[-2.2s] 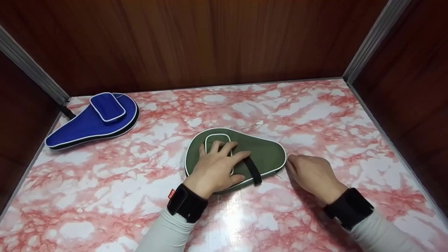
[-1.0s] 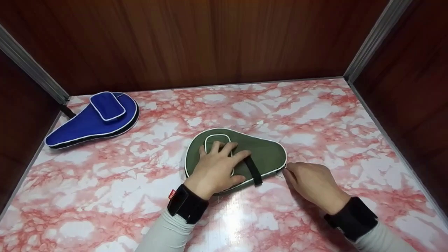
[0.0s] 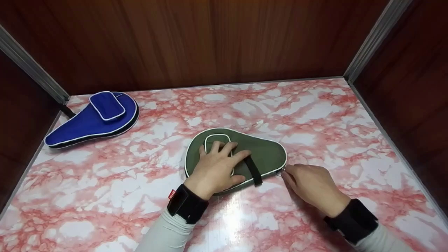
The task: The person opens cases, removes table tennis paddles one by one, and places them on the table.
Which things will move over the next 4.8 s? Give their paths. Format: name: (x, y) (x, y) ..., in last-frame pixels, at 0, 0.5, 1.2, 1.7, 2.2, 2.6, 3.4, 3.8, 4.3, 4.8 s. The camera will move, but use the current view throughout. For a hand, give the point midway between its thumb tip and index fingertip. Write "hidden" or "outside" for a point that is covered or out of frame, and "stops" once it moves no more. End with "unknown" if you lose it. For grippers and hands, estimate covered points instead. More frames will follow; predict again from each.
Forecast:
green paddle case: (234, 157) (234, 157) (234, 157) (235, 156) (236, 149) (238, 148) (247, 152) (245, 149) stops
right hand: (290, 175) (288, 176) (285, 180) (283, 179) (288, 175) (289, 174) (287, 149) (287, 143) (288, 146) (283, 150)

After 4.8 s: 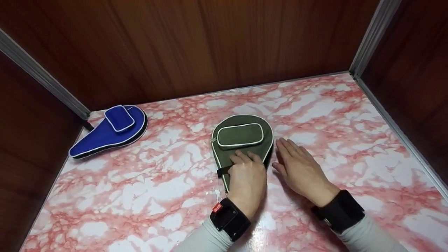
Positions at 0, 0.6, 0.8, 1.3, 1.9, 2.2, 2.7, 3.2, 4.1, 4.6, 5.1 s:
green paddle case: (242, 151) (241, 150) (240, 149) (232, 151) (222, 156) (216, 158) stops
red table tennis paddle: hidden (251, 146) (251, 146) (251, 146) (251, 146) (251, 146) (251, 146) (243, 145) (249, 144) (251, 141) (264, 136)
left hand: (256, 155) (251, 157) (247, 156) (231, 160) (210, 170) (201, 176) (196, 180) stops
right hand: (280, 150) (278, 151) (277, 150) (277, 151) (278, 151) (276, 153) (258, 168) (251, 175) (274, 166) (278, 160) (289, 155)

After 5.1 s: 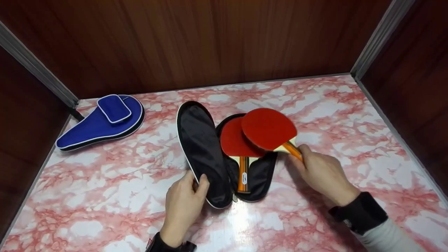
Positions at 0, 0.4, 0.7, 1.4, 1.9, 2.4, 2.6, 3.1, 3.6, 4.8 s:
red table tennis paddle: (274, 134) (297, 120) (311, 111) (327, 102) (327, 102) (326, 103) stops
right hand: (297, 155) (318, 141) (330, 130) (343, 118) (343, 121) (342, 120) (340, 120) (341, 120) (337, 125) (273, 155)

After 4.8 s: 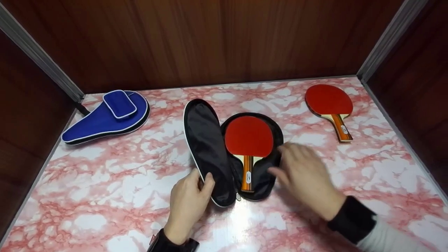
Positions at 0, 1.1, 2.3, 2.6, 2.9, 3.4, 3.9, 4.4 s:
red table tennis paddle: (249, 143) (247, 144) (250, 142) (252, 141) (249, 142) (264, 125) (272, 118) (276, 109)
right hand: (277, 155) (252, 173) (272, 166) (275, 162) (275, 160) (287, 146) (291, 138) (293, 123)

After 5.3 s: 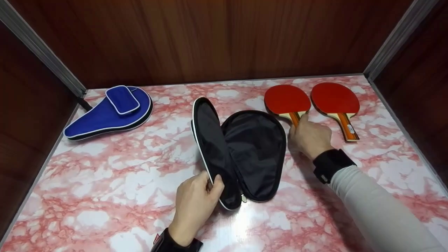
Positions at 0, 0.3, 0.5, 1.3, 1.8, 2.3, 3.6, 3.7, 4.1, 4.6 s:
green paddle case: (236, 154) (236, 155) (236, 154) (236, 154) (236, 154) (236, 154) (236, 154) (236, 154) (235, 154) (246, 153)
left hand: (217, 182) (218, 182) (218, 182) (218, 182) (218, 182) (218, 182) (218, 182) (218, 182) (218, 181) (230, 168)
right hand: (303, 122) (302, 123) (300, 126) (298, 129) (299, 128) (299, 132) (298, 130) (298, 130) (299, 131) (303, 138)

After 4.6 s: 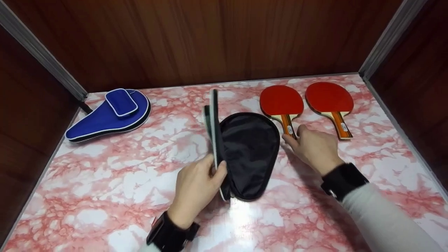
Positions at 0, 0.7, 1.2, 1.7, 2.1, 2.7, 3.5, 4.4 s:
green paddle case: (238, 151) (248, 150) (247, 149) (245, 152) (226, 151) (177, 154) (133, 163) (98, 168)
left hand: (222, 166) (256, 168) (263, 171) (256, 174) (236, 172) (190, 173) (149, 179) (116, 180)
right hand: (295, 137) (296, 145) (289, 151) (279, 149) (280, 150) (278, 146) stops

